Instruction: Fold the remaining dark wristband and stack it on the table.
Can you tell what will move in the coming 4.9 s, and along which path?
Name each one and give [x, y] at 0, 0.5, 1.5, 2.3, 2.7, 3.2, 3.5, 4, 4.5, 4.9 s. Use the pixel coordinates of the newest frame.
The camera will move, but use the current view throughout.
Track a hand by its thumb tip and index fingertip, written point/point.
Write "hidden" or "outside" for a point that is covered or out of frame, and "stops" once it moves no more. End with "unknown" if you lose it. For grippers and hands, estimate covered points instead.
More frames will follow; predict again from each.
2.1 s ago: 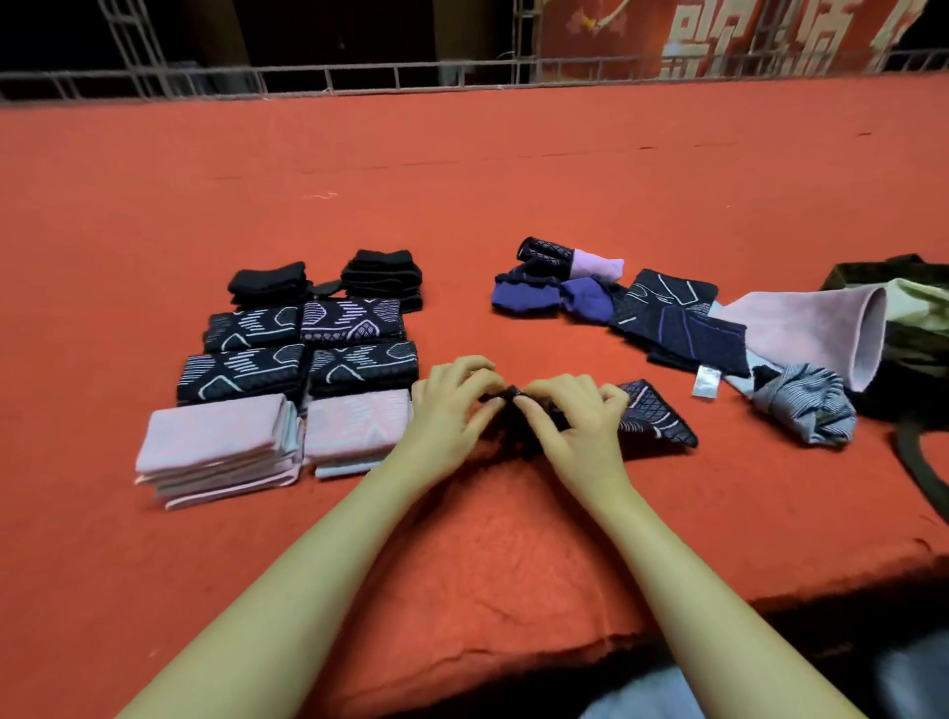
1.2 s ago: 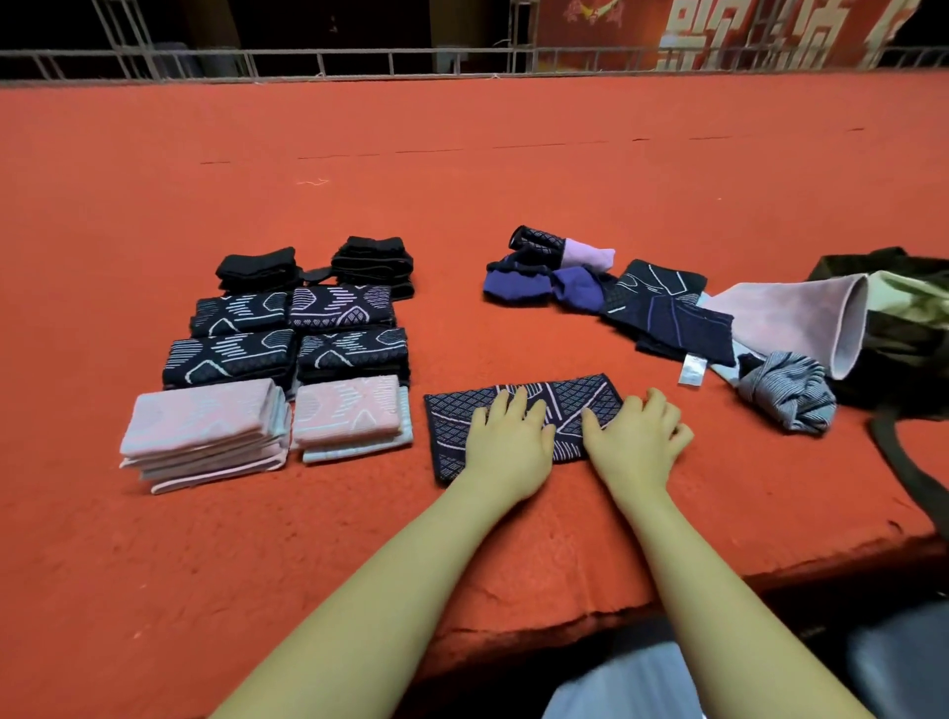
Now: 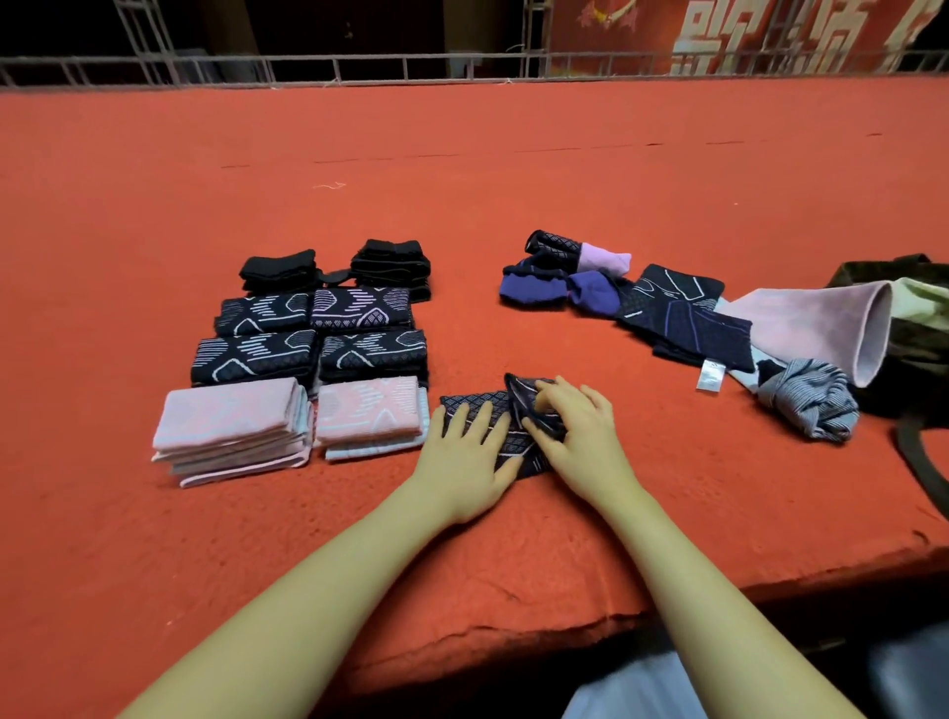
black wristband with purple pattern: [512, 427] [499, 432] [504, 432] [538, 430] [528, 431] [548, 415] [541, 420] [543, 414] [438, 379] [374, 377]
left hand: [517, 451]/[506, 402] [481, 443]/[466, 404] [471, 396]/[462, 385] [526, 421]/[529, 387] [517, 413]/[525, 383] [544, 420]/[542, 379] [550, 428]/[555, 390] [531, 411]/[533, 364] [399, 364]/[404, 336] [332, 378]/[326, 375]
right hand: [527, 423]/[534, 410] [522, 430]/[506, 399] [539, 428]/[522, 402] [533, 432]/[548, 432] [516, 463]/[549, 453] [583, 425]/[584, 420] [585, 423]/[589, 418] [558, 419]/[570, 413] [443, 369]/[449, 350] [383, 376]/[379, 361]

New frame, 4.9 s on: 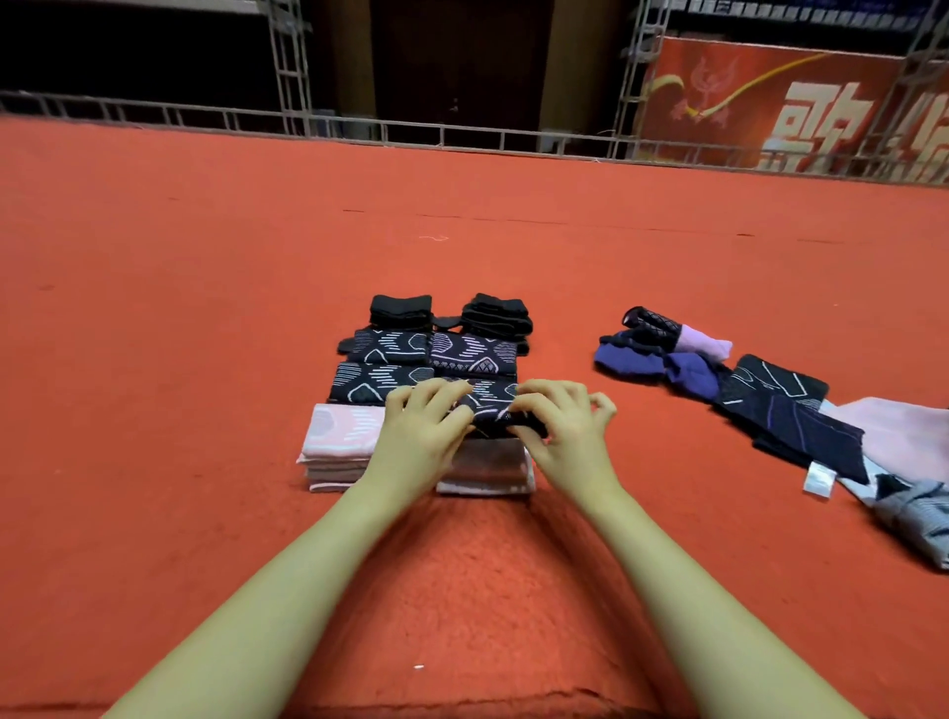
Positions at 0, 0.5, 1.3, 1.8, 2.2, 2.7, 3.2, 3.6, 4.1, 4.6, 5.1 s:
black wristband with purple pattern: [492, 422] [490, 448] [484, 434] [484, 437] stops
black white-patterned wristband, grey lining: [916, 520] [916, 520] [916, 520] [916, 520] [916, 520] [916, 520] [855, 504] [707, 481] [628, 484] [631, 490] [615, 479]
left hand: [467, 418]/[464, 414] [472, 468]/[469, 439] [469, 455]/[467, 435] [470, 458]/[462, 446] [580, 459]/[569, 444] [792, 494]/[791, 471] [863, 497]/[869, 478] [722, 465]/[712, 462] [631, 457]/[635, 436] [632, 437]/[613, 442] [607, 420]/[595, 423]
right hand: [510, 424]/[509, 410] [502, 465]/[494, 424] [494, 449]/[493, 431] [503, 458]/[492, 427] [635, 453]/[620, 438] [865, 497]/[858, 476] [896, 497]/[893, 496] [747, 455]/[738, 451] [650, 489]/[640, 481] [673, 469]/[666, 476] [674, 459]/[671, 464]

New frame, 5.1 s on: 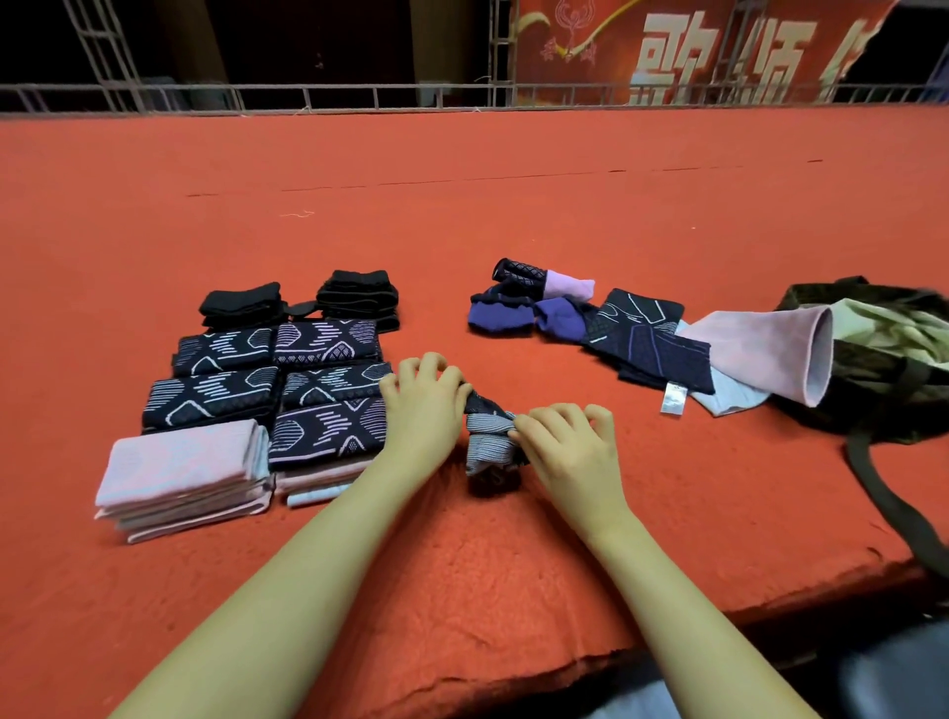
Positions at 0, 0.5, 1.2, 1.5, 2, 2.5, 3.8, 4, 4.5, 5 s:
black white-patterned wristband, grey lining: [491, 442] [516, 433] [514, 434] [510, 429] [508, 429] [508, 421] [507, 408] [502, 406] [510, 407] [507, 430]
left hand: [464, 386]/[455, 391] [495, 430]/[501, 423] [501, 420]/[493, 415] [493, 413]/[482, 415] [489, 427]/[488, 407] [496, 423]/[489, 398] [505, 412]/[485, 374] [504, 411]/[484, 385] [495, 420]/[494, 413] [499, 409]/[497, 397]
right hand: [519, 416]/[524, 420] [513, 436]/[524, 407] [512, 423]/[537, 422] [497, 451]/[518, 400] [504, 432]/[537, 422] [514, 429]/[527, 404] [512, 427]/[525, 400] [510, 425]/[523, 414] [529, 425]/[532, 428] [511, 428]/[510, 410]

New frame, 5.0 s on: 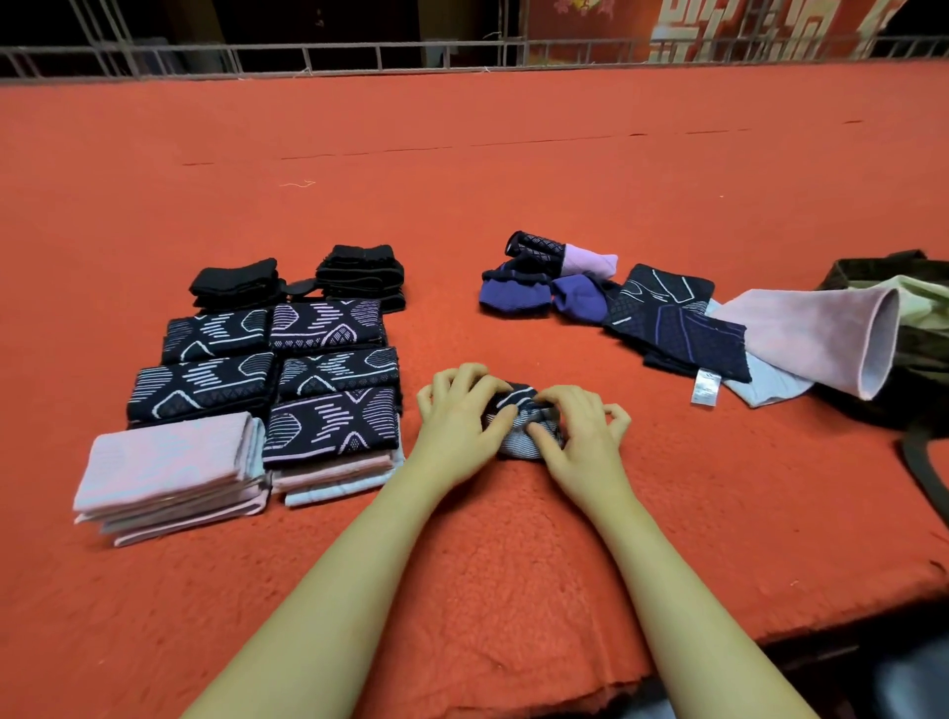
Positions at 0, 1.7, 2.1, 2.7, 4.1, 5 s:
black white-patterned wristband, grey lining: [523, 422] [532, 414] [529, 414] [515, 440] [520, 475] [514, 464]
left hand: [516, 402]/[512, 387] [534, 442]/[525, 424] unknown
right hand: [529, 424]/[528, 402] [585, 414]/[587, 412] [595, 394]/[594, 397] [590, 409]/[583, 393] [600, 446]/[570, 443] [607, 438]/[605, 420]

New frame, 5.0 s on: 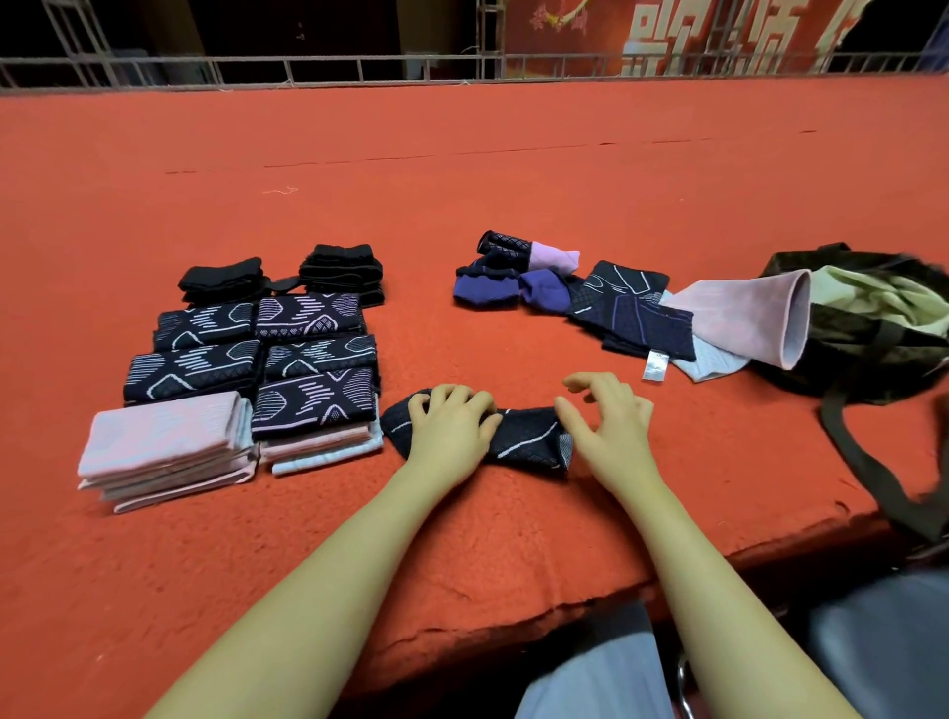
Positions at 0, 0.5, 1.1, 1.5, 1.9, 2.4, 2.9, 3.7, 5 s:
black white-patterned wristband, grey lining: [482, 434] [489, 376] [479, 395] [486, 388] [490, 402] [492, 405] [504, 413] [503, 414] [489, 395]
left hand: [496, 407]/[490, 406] [488, 339]/[475, 336] [520, 418]/[514, 413] [505, 392]/[505, 394] [510, 417]/[493, 415] [442, 460]/[434, 422] [481, 443]/[459, 452] [473, 412]/[469, 393] [515, 396]/[514, 369]
right hand: [557, 400]/[558, 388] [555, 357]/[574, 333] [558, 391]/[572, 395] [585, 373]/[575, 369] [582, 396]/[592, 387] [501, 427]/[490, 406] [532, 420]/[533, 442] [579, 390]/[599, 384] [548, 384]/[557, 380]

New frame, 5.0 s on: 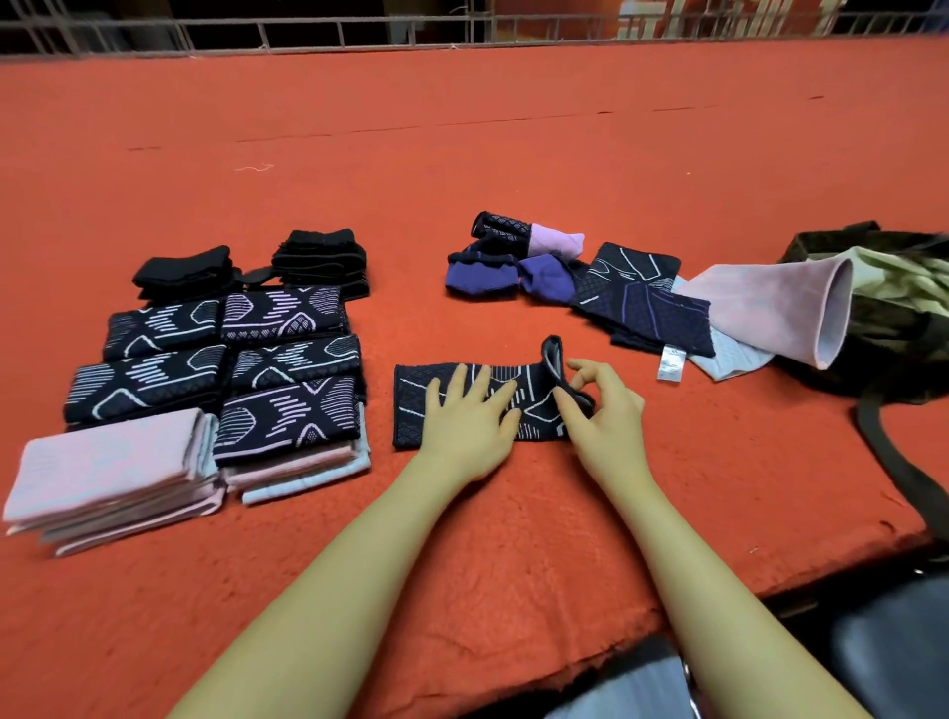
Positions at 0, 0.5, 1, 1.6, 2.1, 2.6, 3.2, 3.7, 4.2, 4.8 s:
black white-patterned wristband, grey lining: [489, 403] [464, 399] [465, 400] [467, 398] [468, 399] [483, 391] [515, 396] [512, 392] [515, 394] [475, 409]
left hand: [518, 403]/[516, 371] [442, 417]/[427, 412] [443, 437]/[420, 431] [430, 406]/[434, 403] [438, 399]/[427, 395] [494, 393]/[428, 341] [522, 428]/[521, 378] [504, 392]/[504, 350] [507, 396]/[522, 362] [461, 396]/[465, 360]
right hand: [556, 391]/[567, 387] [480, 400]/[482, 382] [485, 408]/[480, 374] [486, 412]/[483, 387] [490, 418]/[485, 418] [507, 405]/[503, 393] [553, 374]/[551, 386] [536, 395]/[544, 389] [530, 394]/[548, 395] [498, 408]/[497, 392]

